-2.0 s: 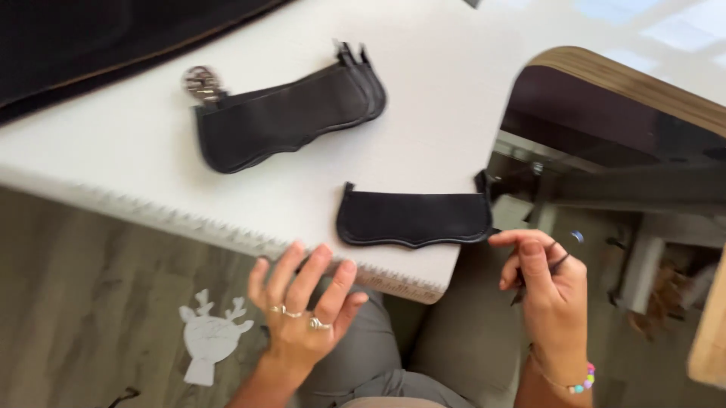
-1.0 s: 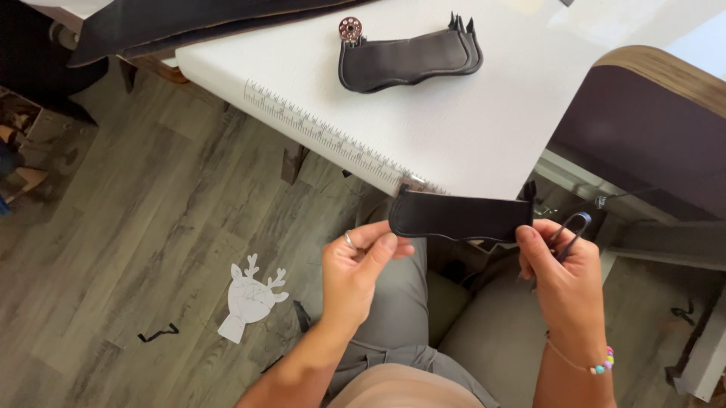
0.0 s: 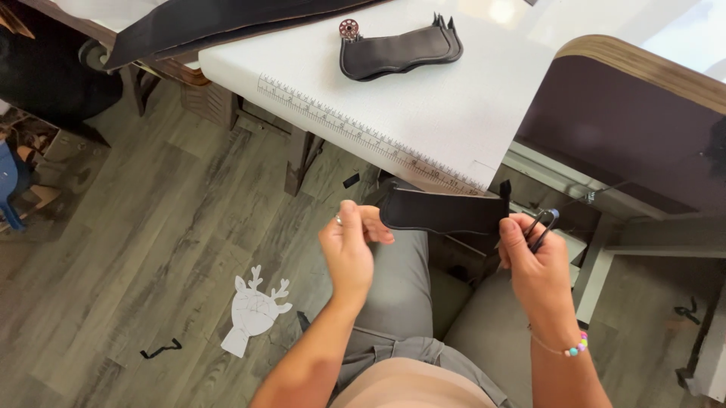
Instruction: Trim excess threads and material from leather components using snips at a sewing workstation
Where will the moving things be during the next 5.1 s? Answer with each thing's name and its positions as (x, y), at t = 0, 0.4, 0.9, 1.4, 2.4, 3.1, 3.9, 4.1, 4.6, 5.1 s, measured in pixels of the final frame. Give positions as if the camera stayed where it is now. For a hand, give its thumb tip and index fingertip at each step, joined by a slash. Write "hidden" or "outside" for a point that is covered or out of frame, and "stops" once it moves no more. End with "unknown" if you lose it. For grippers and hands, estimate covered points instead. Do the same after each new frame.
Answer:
black stitched leather flap: (444, 212) (438, 215) (444, 197) (469, 129) (451, 108) (455, 110) stops
blue metal thread snips: (537, 232) (530, 231) (540, 221) (567, 96) (473, 119) (468, 118) stops
left hand: (347, 203)/(385, 223) (379, 217)/(379, 220) (380, 191)/(379, 190) (392, 164)/(400, 149) (412, 167)/(414, 147) (415, 168)/(416, 151) stops
right hand: (506, 222)/(498, 237) (498, 224)/(490, 238) (510, 210)/(508, 237) (539, 98)/(541, 118) (438, 139)/(442, 126) (434, 134)/(438, 128) (432, 130)/(438, 125) (430, 130)/(435, 125) (433, 127)/(437, 123) (426, 128)/(433, 124)

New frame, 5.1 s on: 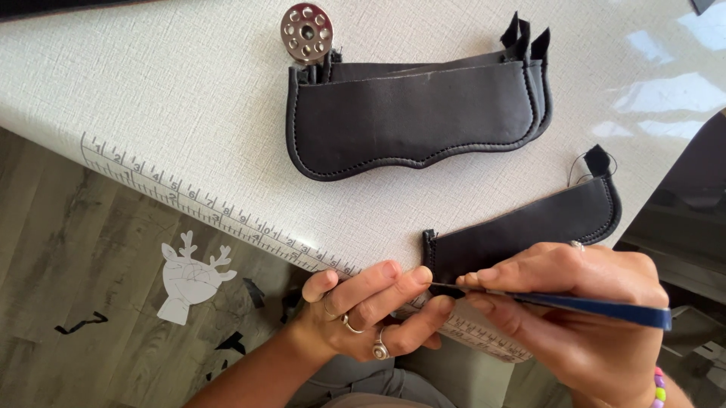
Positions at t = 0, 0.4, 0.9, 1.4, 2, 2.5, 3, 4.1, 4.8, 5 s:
blue metal thread snips: (554, 301) (555, 296) (557, 298) (555, 304) (581, 274) (583, 277) (562, 284) (554, 283) (569, 275) (658, 296)
left hand: (440, 343)/(447, 305) (440, 343)/(447, 304) (441, 342)/(448, 305) (443, 339)/(450, 304) (436, 343)/(445, 302) (440, 340)/(448, 298) (445, 326)/(449, 299) (445, 319)/(452, 298) (446, 325)/(450, 297) (444, 332)/(450, 297)
right hand: (472, 291)/(485, 283) (484, 287)/(489, 278) (485, 285)/(492, 277) (471, 291)/(486, 285) (498, 271)/(533, 258) (507, 261)/(536, 249) (485, 265)/(507, 258) (474, 272)/(494, 262) (497, 260)/(522, 252) (571, 249)/(605, 257)

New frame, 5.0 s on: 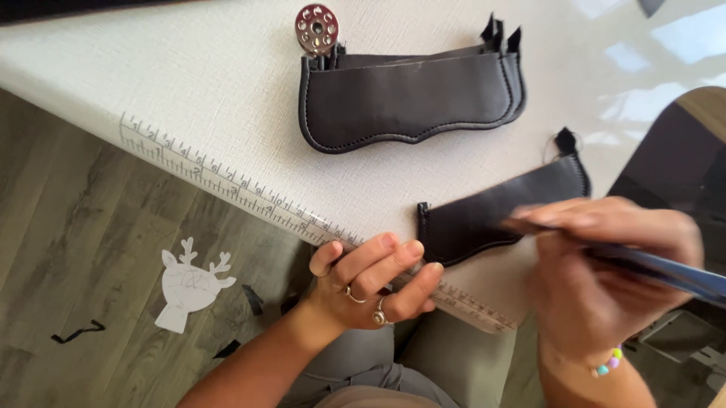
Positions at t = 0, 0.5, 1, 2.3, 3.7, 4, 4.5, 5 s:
black stitched leather flap: (503, 213) (510, 230) (496, 237) (393, 252) (386, 251) (387, 250) (389, 249) (391, 245)
blue metal thread snips: (618, 256) (663, 364) (659, 391) (611, 300) (572, 265) (575, 262) (579, 257) (574, 255)
left hand: (433, 305)/(438, 272) (424, 247)/(450, 229) (484, 302)/(486, 271) (494, 334)/(470, 270) (490, 328)/(462, 260) (491, 327)/(464, 260) stops
right hand: (544, 221)/(573, 225) (605, 334)/(636, 334) (607, 365)/(631, 362) (570, 280)/(591, 274) (515, 253)/(563, 249) (517, 248)/(564, 245) stops

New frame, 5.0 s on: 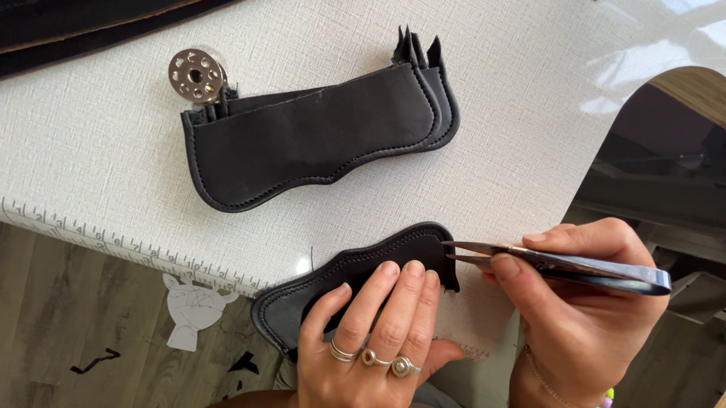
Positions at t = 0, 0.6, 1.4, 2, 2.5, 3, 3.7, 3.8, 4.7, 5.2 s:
black stitched leather flap: (354, 278) (354, 276) (353, 280) (353, 272) (348, 277) (349, 289) (350, 288) (349, 286) (399, 234) (314, 266)
blue metal thread snips: (556, 264) (556, 262) (551, 257) (586, 235) (503, 291) (451, 327) (583, 308) (586, 290) (605, 265) (525, 221)
left hand: (467, 355)/(435, 278) (466, 350)/(435, 276) (462, 341)/(442, 267) (459, 347)/(437, 287) (467, 366)/(434, 274) (435, 310)/(436, 287) (446, 369)/(435, 294) (433, 338)/(437, 296) (379, 276)/(400, 225) (364, 297)/(393, 249)
right hand: (495, 256)/(541, 248) (496, 256)/(541, 248) (482, 253)/(521, 239) (537, 218)/(563, 210) (526, 335)/(508, 288) (467, 381)/(477, 329) (546, 273)/(591, 288) (555, 253)/(595, 271) (567, 248)/(588, 225) (487, 208)/(584, 205)

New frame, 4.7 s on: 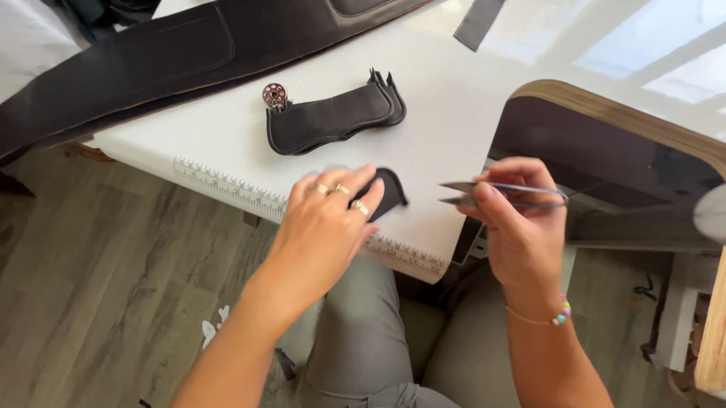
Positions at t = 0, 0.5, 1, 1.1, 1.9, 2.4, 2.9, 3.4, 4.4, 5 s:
black stitched leather flap: (378, 193) (320, 189) (315, 190) (315, 190) (319, 190) (319, 192) (319, 191) (320, 191) (352, 201) (384, 290)
blue metal thread snips: (505, 195) (446, 168) (440, 156) (439, 157) (429, 151) (429, 150) (430, 149) (430, 148) (474, 152) (449, 309)
left hand: (368, 226)/(377, 184) (350, 208)/(369, 188) (353, 206)/(369, 193) (354, 205)/(369, 192) (354, 209)/(371, 194) (354, 209)/(371, 195) (353, 209)/(370, 193) (354, 210)/(372, 193) (348, 218)/(343, 186) (342, 287)/(337, 293)
right hand: (477, 185)/(491, 173) (426, 166)/(473, 151) (419, 161)/(466, 135) (418, 162)/(465, 136) (407, 162)/(455, 130) (408, 159)/(456, 128) (406, 159)/(456, 129) (407, 158)/(457, 128) (455, 155)/(490, 102) (425, 311)/(433, 313)

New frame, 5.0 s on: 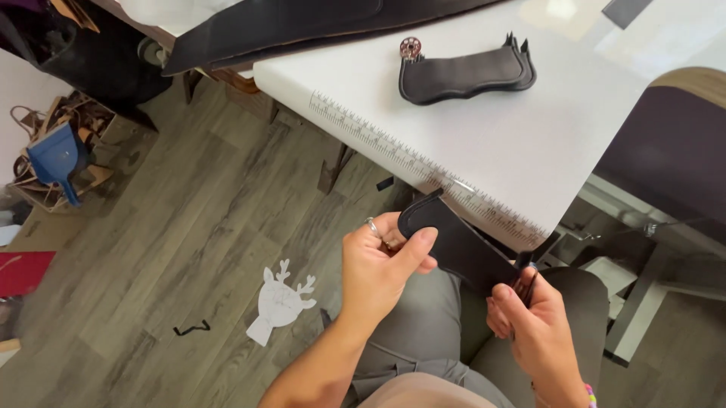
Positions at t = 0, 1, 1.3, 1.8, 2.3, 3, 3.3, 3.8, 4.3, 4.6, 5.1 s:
black stitched leather flap: (466, 249) (499, 129) stops
blue metal thread snips: (523, 289) (681, 110) (666, 180) (561, 100) (529, 92) (489, 194) (495, 195) (491, 196) (490, 207) (519, 209) (592, 125)
left hand: (432, 231)/(424, 239) (450, 198)/(456, 180) (457, 200)/(461, 176) (459, 170)/(463, 155) (482, 170)/(460, 146) (456, 173)/(454, 131) (460, 166)/(457, 128) (456, 164)/(453, 129) (463, 169)/(455, 131) (461, 171)/(454, 134) (449, 198)/(454, 188)
right hand: (497, 285)/(505, 289) (636, 119)/(616, 115) (688, 145)/(656, 165) (560, 89)/(540, 115) (538, 70)/(517, 84) (481, 188)/(463, 158) (492, 184)/(468, 159) (489, 185)/(462, 159) (490, 197)/(463, 163) (519, 199)/(487, 180) (573, 140)/(575, 119)

